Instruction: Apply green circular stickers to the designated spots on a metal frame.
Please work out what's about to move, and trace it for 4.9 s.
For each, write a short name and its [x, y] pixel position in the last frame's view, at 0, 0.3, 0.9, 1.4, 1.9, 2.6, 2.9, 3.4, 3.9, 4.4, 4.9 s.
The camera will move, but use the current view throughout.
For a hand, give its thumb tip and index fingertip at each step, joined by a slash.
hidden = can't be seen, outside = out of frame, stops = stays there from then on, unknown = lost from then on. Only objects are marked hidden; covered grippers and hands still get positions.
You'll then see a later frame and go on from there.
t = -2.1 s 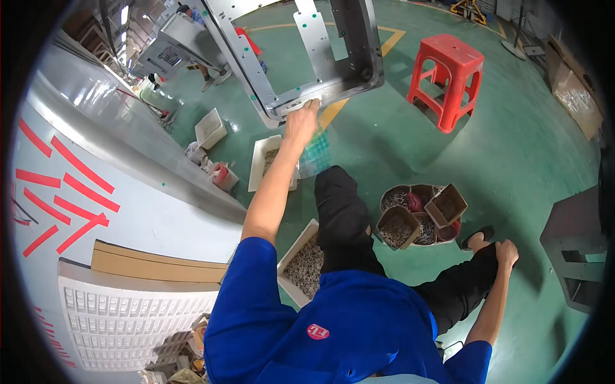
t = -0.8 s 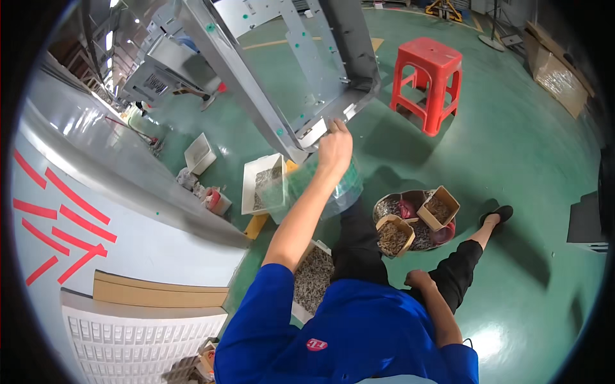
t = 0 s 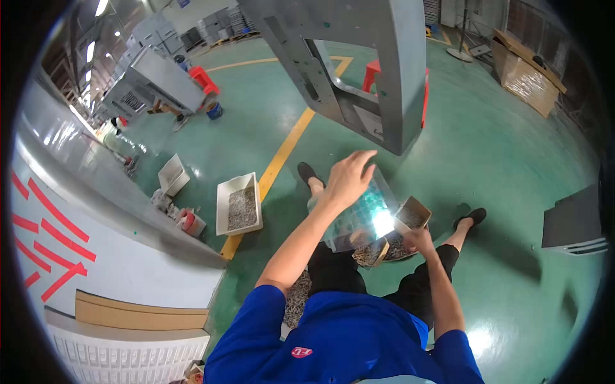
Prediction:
gray metal frame with cutouts: [351, 67] [366, 55] [347, 55] [516, 155] stops
clear sheets of green dot stickers: [357, 213] [339, 196] [341, 215] [354, 249] [350, 264] [366, 263] [375, 263] [378, 256] [389, 259] [381, 265] [377, 265]
left hand: [375, 166]/[376, 151] [336, 142]/[324, 127] [343, 161]/[317, 145] [362, 205]/[357, 209] [387, 234]/[377, 233] [379, 251]/[373, 238] [373, 261]/[373, 256] [384, 258]/[381, 246] [367, 263]/[362, 258] [363, 265]/[355, 268] [359, 263]/[352, 270]
right hand: [410, 235]/[409, 236] [462, 135]/[452, 135] [424, 170]/[420, 174] [368, 263]/[366, 243] [386, 254]/[383, 252] [394, 252]/[393, 255] [399, 254]/[402, 255] [407, 251]/[404, 249] [417, 254]/[414, 252] [406, 258]/[407, 256] [402, 259]/[402, 258]

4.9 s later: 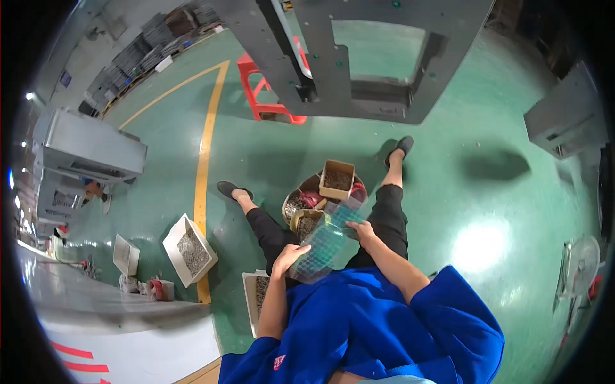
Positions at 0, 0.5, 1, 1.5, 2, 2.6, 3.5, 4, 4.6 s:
clear sheets of green dot stickers: [327, 240] [328, 240] [332, 243] [335, 237] [337, 235] [338, 232] [286, 223] [286, 218] [261, 225]
left hand: [309, 247]/[307, 256] [307, 248]/[307, 253] [305, 255]/[307, 254] [301, 245]/[305, 245] [306, 246]/[308, 249] [306, 243]/[308, 248] [267, 215]/[259, 199] [191, 236]/[179, 217] [256, 225]/[252, 221]
right hand: [347, 222]/[347, 221] [349, 221]/[350, 219] [356, 218]/[356, 214] [360, 216]/[359, 215] [361, 213]/[360, 213] [359, 214]/[358, 213] [296, 219]/[295, 209] [305, 190]/[301, 204] [288, 209]/[283, 193]

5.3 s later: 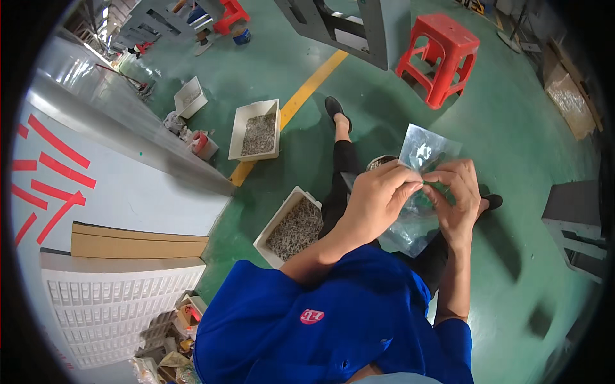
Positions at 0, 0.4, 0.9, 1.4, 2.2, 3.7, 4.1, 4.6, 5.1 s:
gray metal frame with cutouts: [346, 27] [346, 27] [346, 27] [376, 1] outside outside outside outside [537, 27]
clear sheets of green dot stickers: [418, 187] [416, 186] [402, 158] [347, 77] [368, 153] [367, 171] [374, 171] [383, 167] [399, 165]
green round sticker: hidden hidden hidden hidden outside [523, 1] [531, 12] [541, 20] [544, 27]
left hand: [418, 184]/[417, 179] [419, 184]/[419, 178] [390, 121]/[383, 100] [354, 40]/[340, 22] [353, 103]/[343, 102] [348, 123]/[339, 115] [355, 123]/[347, 115] [366, 120]/[357, 112] [384, 117]/[377, 108]
right hand: [423, 188]/[431, 177] [426, 187]/[436, 177] [441, 174]/[453, 170] [440, 172]/[449, 168] [514, 1]/[514, 4] [532, 13]/[535, 18] [538, 23]/[539, 27] [546, 30]/[548, 35] [553, 36]/[561, 54]

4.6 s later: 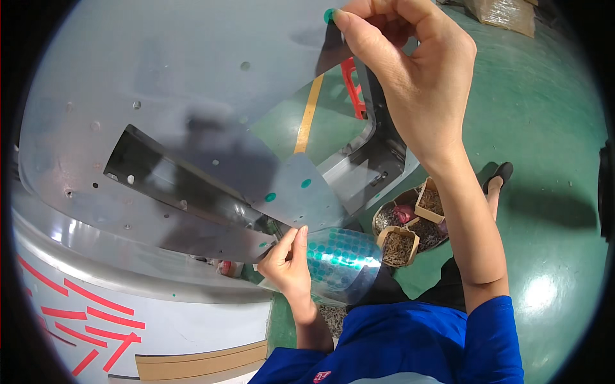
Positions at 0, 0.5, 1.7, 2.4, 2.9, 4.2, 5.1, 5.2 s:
gray metal frame with cutouts: [231, 120] [278, 89] [391, 62] [451, 115] [477, 157] [476, 123] [558, 89] [559, 89]
clear sheets of green dot stickers: [338, 259] [351, 250] [348, 186] [352, 268] [365, 280] [390, 230] [379, 273] [379, 274]
green round sticker: [330, 15] [356, 6] hidden hidden hidden hidden hidden hidden
left hand: [303, 230]/[294, 227] [316, 218]/[307, 214] [346, 143]/[342, 130] [349, 208]/[329, 163] [368, 205]/[340, 154] [412, 178]/[367, 121] [401, 223]/[397, 217] [399, 223]/[396, 217]
right hand: [345, 17]/[356, 19] [375, 1]/[405, 9] [505, 59]/[478, 53] [348, 222]/[383, 143] [342, 214]/[397, 143] [406, 223]/[442, 180] [584, 199]/[598, 187] [586, 200]/[598, 187]

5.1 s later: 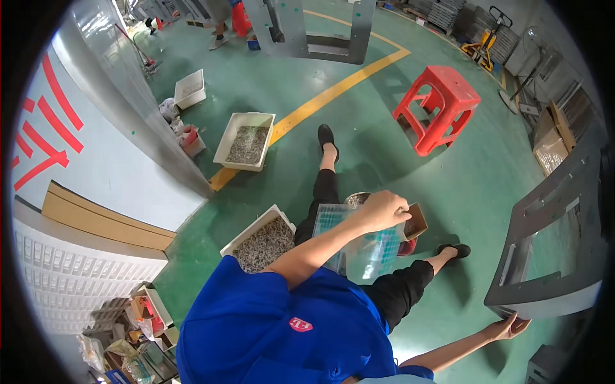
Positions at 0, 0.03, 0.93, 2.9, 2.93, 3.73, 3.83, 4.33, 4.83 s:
gray metal frame with cutouts: [553, 240] [553, 240] [523, 282] [523, 282] [523, 282] [523, 282] [523, 282] [523, 282] hidden
gray metal frame with cutouts: [312, 27] [312, 27] [312, 27] [312, 27] [312, 27] [312, 27] [312, 27] [312, 27] [366, 46]
clear sheets of green dot stickers: [360, 242] [359, 243] [399, 216] [377, 245] [377, 244] [383, 245] [382, 244] [351, 174] [348, 144]
left hand: [409, 217]/[406, 210] [407, 216]/[405, 210] [394, 181]/[394, 168] [393, 219]/[396, 211] [394, 219]/[396, 210] [394, 219]/[397, 211] [395, 218]/[398, 210] [372, 137]/[363, 98] [367, 120]/[368, 99]
right hand: [518, 311]/[530, 314] [519, 313]/[530, 315] [426, 233]/[421, 220] [403, 220]/[412, 211] [405, 219]/[414, 210] [406, 219]/[416, 213] [407, 219]/[416, 214] [408, 210]/[417, 211] [429, 197]/[428, 198]

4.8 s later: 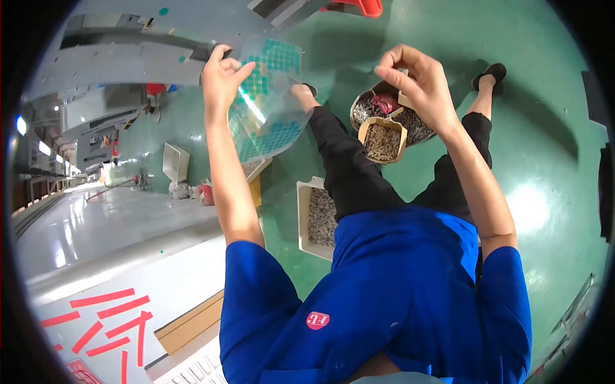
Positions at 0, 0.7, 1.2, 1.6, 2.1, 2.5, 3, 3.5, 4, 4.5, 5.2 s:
gray metal frame with cutouts: [159, 43] [254, 168] [296, 172] [432, 221] [438, 213] [445, 210] [322, 24] hidden hidden outside outside
clear sheets of green dot stickers: [267, 101] [340, 246] [356, 254] [358, 253] [359, 249] [350, 242] [332, 183] [295, 138] [334, 193] [295, 186] [267, 192]
green round sticker: hidden [406, 106] [432, 112] hidden hidden hidden hidden hidden hidden hidden hidden
left hand: [254, 65]/[235, 50] [319, 237]/[281, 180] [339, 249]/[304, 177] [343, 245]/[307, 170] [345, 241]/[311, 164] [332, 228]/[304, 155] [313, 164]/[300, 106] [302, 85]/[305, 51] [328, 152]/[328, 102] [276, 129]/[266, 126] [292, 99]/[289, 96]
right hand: [380, 73]/[384, 72] [412, 108]/[410, 108] [439, 118]/[438, 116] [442, 115]/[442, 113] [434, 108]/[435, 109] [429, 90]/[434, 101] [529, 77]/[512, 70] unknown

